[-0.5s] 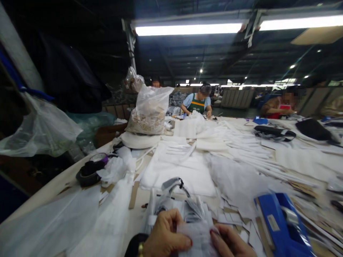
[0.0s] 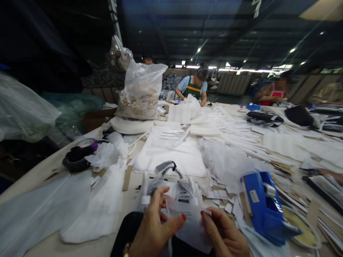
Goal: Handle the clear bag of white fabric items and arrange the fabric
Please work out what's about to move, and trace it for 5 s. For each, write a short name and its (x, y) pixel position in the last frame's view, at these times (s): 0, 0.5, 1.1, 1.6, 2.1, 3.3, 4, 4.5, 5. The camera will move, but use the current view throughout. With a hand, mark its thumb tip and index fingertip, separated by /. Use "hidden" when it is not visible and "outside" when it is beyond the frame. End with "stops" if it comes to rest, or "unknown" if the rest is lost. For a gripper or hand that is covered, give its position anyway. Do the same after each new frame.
translucent wrapping sheet: (189, 223) (173, 225) (174, 203) (171, 197) (173, 207) (168, 193) stops
white-wrapped tag on a black loop: (163, 166) (163, 166) (163, 166) (160, 159) (168, 198) hidden hidden hidden hidden
left hand: (180, 211)/(169, 190) (153, 207)/(154, 197) (171, 208)/(174, 200) (170, 202)/(177, 198) (168, 210)/(175, 200) (137, 175)/(139, 169) (158, 154)/(159, 148) (161, 166)/(162, 160) (162, 160)/(162, 160)

